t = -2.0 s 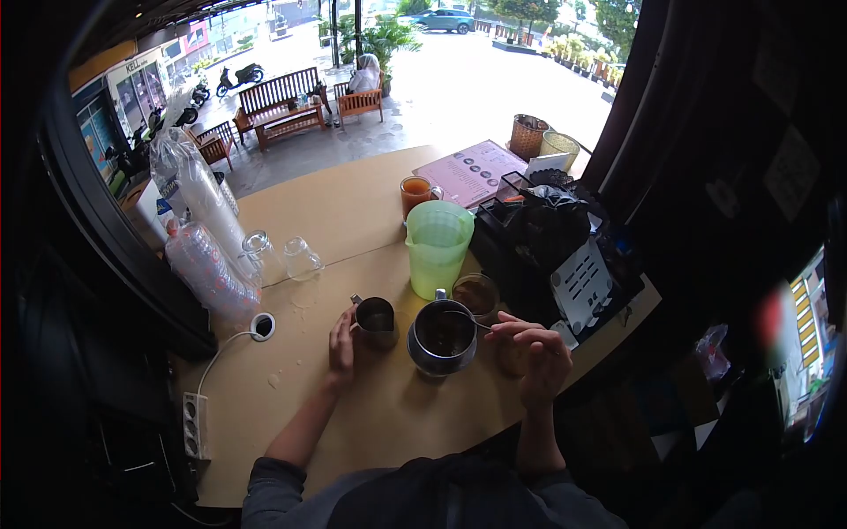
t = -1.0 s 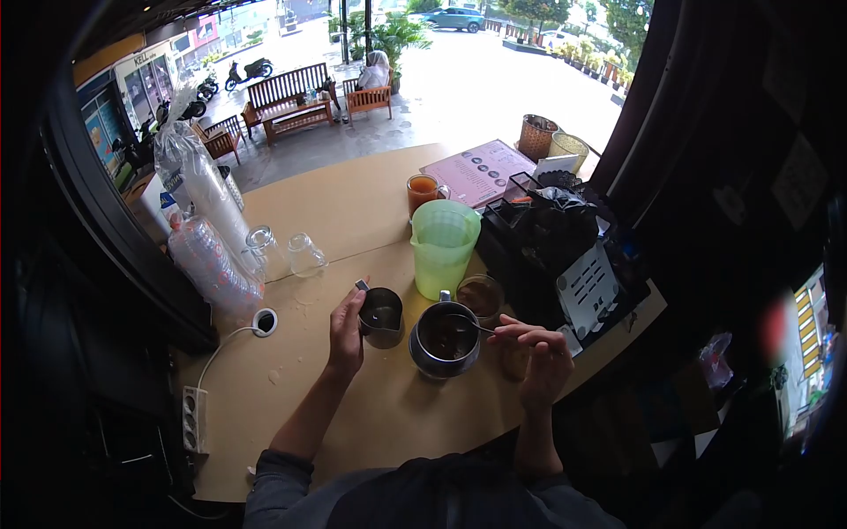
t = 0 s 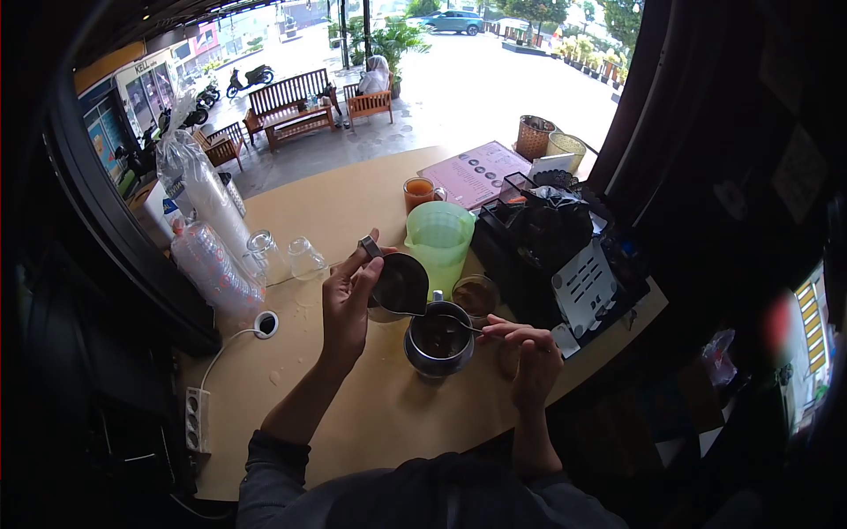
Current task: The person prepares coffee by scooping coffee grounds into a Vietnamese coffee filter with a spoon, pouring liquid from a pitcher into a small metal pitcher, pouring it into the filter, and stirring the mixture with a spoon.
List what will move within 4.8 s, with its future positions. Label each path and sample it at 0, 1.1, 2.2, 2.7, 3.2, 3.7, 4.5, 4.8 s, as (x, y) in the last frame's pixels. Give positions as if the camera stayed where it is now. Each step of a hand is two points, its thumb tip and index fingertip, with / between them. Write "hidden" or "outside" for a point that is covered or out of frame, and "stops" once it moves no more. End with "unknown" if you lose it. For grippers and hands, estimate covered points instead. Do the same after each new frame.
small steel pitcher: (394, 286) (396, 280) (397, 286) (385, 287) (378, 316) (381, 316) (378, 304) (378, 304)
metal spoon: (476, 331) (483, 330) (455, 319) (460, 320) (462, 328) (450, 327) (447, 325) (449, 318)
left hand: (375, 259)/(382, 237) (382, 259)/(373, 229) (383, 267)/(385, 243) (362, 261)/(365, 240) (358, 300)/(360, 287) (364, 300)/(364, 290) (458, 370)/(431, 284) (459, 367)/(431, 287)
right hand: (530, 342)/(508, 333) (539, 336)/(520, 329) (504, 333)/(483, 327) (507, 339)/(488, 330) (484, 372)/(482, 348) (486, 366)/(474, 345) (510, 341)/(477, 336) (499, 342)/(478, 333)

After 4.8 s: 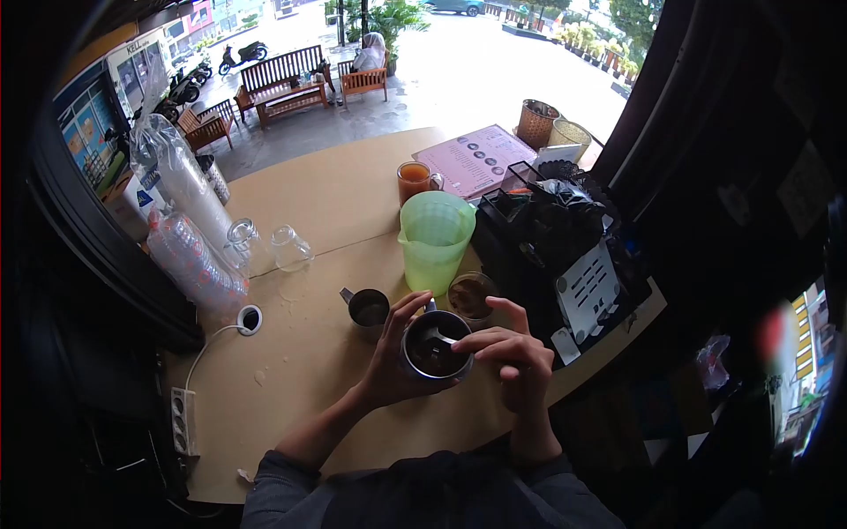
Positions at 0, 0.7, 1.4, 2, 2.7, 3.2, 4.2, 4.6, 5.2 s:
metal spoon: (450, 341) (460, 345) (466, 351) (454, 354) (456, 337) (467, 347) (460, 336) (450, 359) (461, 353)
left hand: (456, 381)/(428, 294) (462, 372)/(419, 298) (452, 374)/(412, 320) (463, 378)/(411, 330) (463, 374)/(411, 330) (465, 372)/(412, 330) (462, 370)/(411, 330) (463, 370)/(410, 331) (458, 365)/(402, 338)
right hand: (509, 376)/(481, 355) (504, 392)/(482, 365) (484, 421)/(483, 381) (497, 408)/(479, 371) (543, 360)/(491, 353) (487, 405)/(482, 373) (510, 392)/(481, 361) (498, 404)/(476, 370) (455, 393)/(480, 376)

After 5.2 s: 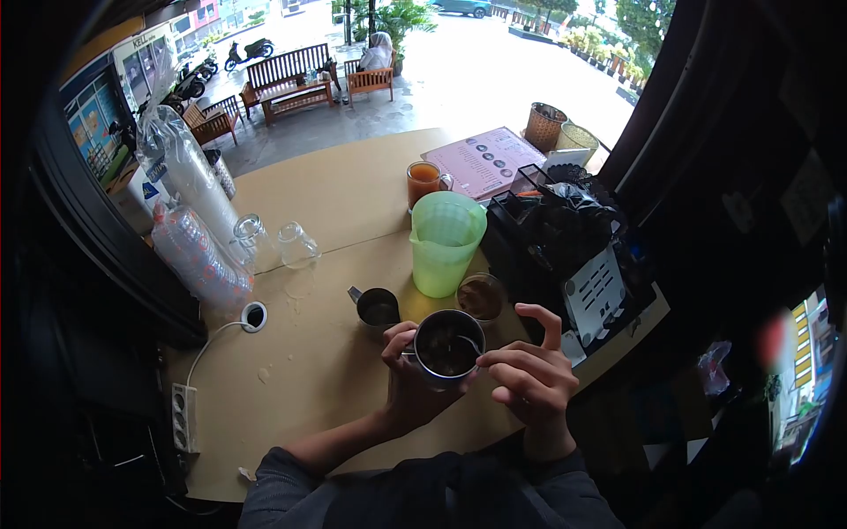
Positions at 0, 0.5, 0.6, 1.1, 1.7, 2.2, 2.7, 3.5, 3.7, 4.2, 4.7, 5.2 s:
metal spoon: (476, 353) (469, 343) (470, 337) (466, 339) (468, 346) (462, 352) (470, 347) (478, 353) (472, 352) (477, 343) (484, 337) (474, 357)
left hand: (467, 366)/(414, 337) (471, 375)/(418, 343) (470, 373)/(414, 339) (476, 377)/(432, 319) (476, 380)/(428, 316) (470, 377)/(424, 332) (474, 383)/(423, 335) (473, 378)/(424, 344) (470, 375)/(427, 344) stops
right hand: (472, 393)/(495, 376) (451, 363)/(475, 364) (449, 369)/(474, 368) (449, 400)/(477, 379) (449, 416)/(479, 387) (518, 410)/(490, 371) (495, 402)/(490, 369) (464, 406)/(489, 381) (466, 407)/(484, 382) (487, 405)/(488, 371) (510, 404)/(498, 369) (550, 384)/(508, 371)

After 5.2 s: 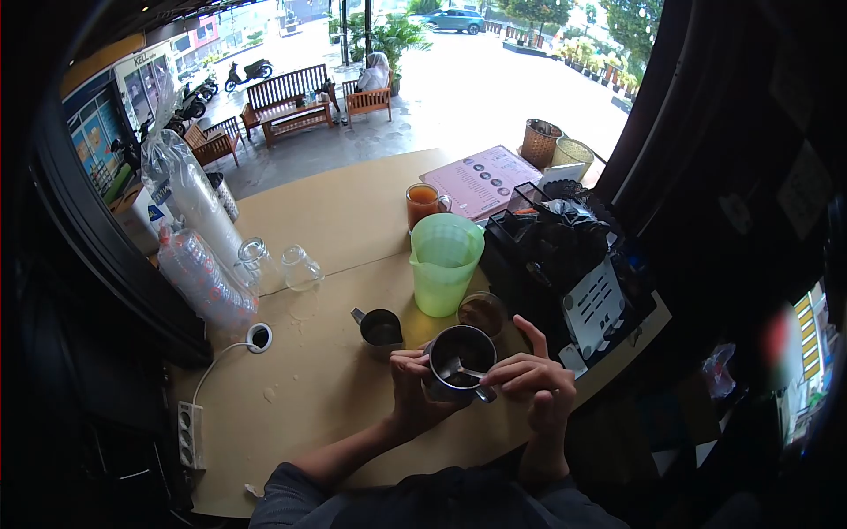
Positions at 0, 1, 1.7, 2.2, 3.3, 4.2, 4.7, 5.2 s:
metal spoon: (472, 373) (479, 366) (478, 343) (477, 347) (473, 360) (483, 359) (470, 349) (479, 353)
right hand: (546, 397)/(507, 385) (506, 403)/(502, 380) (505, 372)/(501, 354) (522, 387)/(502, 366) (480, 421)/(490, 388) (480, 370)/(499, 371) (504, 364)/(499, 351) (560, 323)/(515, 343)

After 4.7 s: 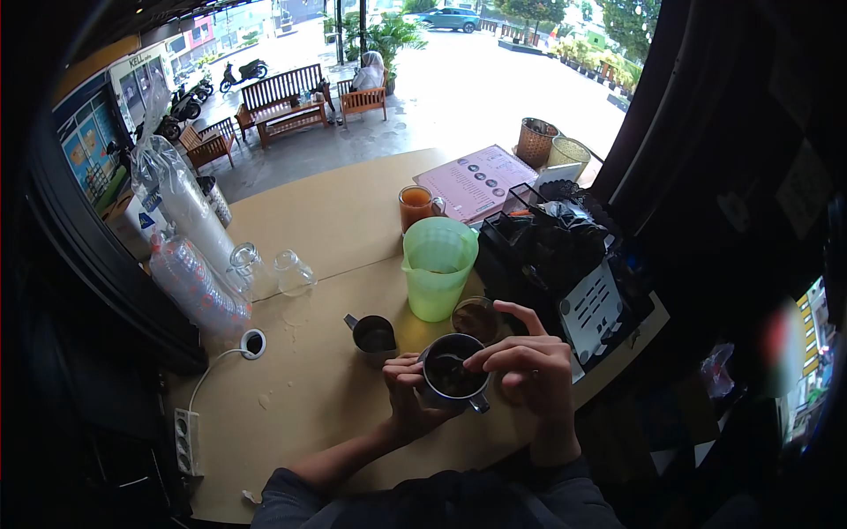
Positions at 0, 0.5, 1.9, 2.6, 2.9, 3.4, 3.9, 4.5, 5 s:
small steel pitcher: (375, 340) (375, 340) (373, 341) (381, 327) (392, 319) (406, 323) (404, 318) (402, 319) (395, 314)
metal spoon: (462, 362) (472, 366) (495, 356) (496, 357) (498, 363) (493, 365) (502, 364) (481, 372) (476, 364)
left hand: (470, 396)/(429, 370) (468, 396)/(427, 374) (401, 350)/(362, 318) (414, 348)/(367, 290) (421, 343)/(382, 277) (431, 350)/(402, 280) (433, 345)/(399, 271) (432, 353)/(389, 271) (440, 345)/(388, 269)
right hand: (497, 379)/(493, 363) (556, 336)/(509, 354) (592, 348)/(537, 348) (594, 355)/(539, 353) (594, 359)/(539, 358) (587, 356)/(533, 358) (593, 382)/(534, 371) (539, 407)/(501, 381) (537, 395)/(503, 374)

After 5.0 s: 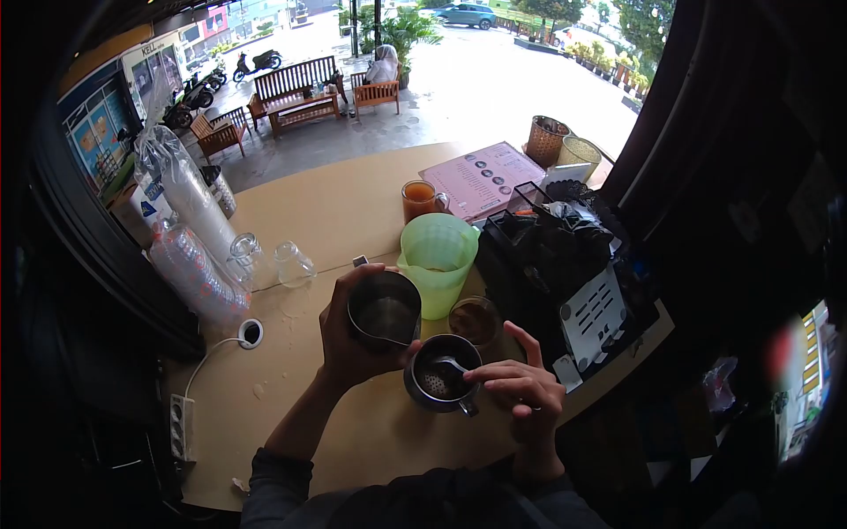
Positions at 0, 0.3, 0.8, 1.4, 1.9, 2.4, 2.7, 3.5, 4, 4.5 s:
small steel pitcher: (384, 312) (383, 309) (400, 314) (413, 323) (419, 323) (425, 314) (410, 314) (418, 320) (413, 320) (409, 318)
metal spoon: (462, 369) (468, 370) (478, 366) (480, 370) (479, 375) (474, 376) (472, 371) (474, 366) (467, 367) (468, 375)
left hand: (428, 346)/(378, 265) (429, 345)/(377, 260) (429, 373)/(396, 263) (433, 374)/(426, 275) (439, 371)/(442, 276) (444, 364)/(439, 264) (437, 368)/(420, 263) (437, 367)/(439, 274) (434, 368)/(433, 275) (428, 367)/(427, 272)
right hand: (522, 407)/(491, 381) (499, 428)/(489, 390) (532, 408)/(503, 381) (539, 410)/(507, 385) (524, 435)/(504, 398) (481, 436)/(490, 400) (485, 431)/(486, 398) (525, 415)/(492, 385) (516, 414)/(485, 384) (527, 409)/(486, 387)

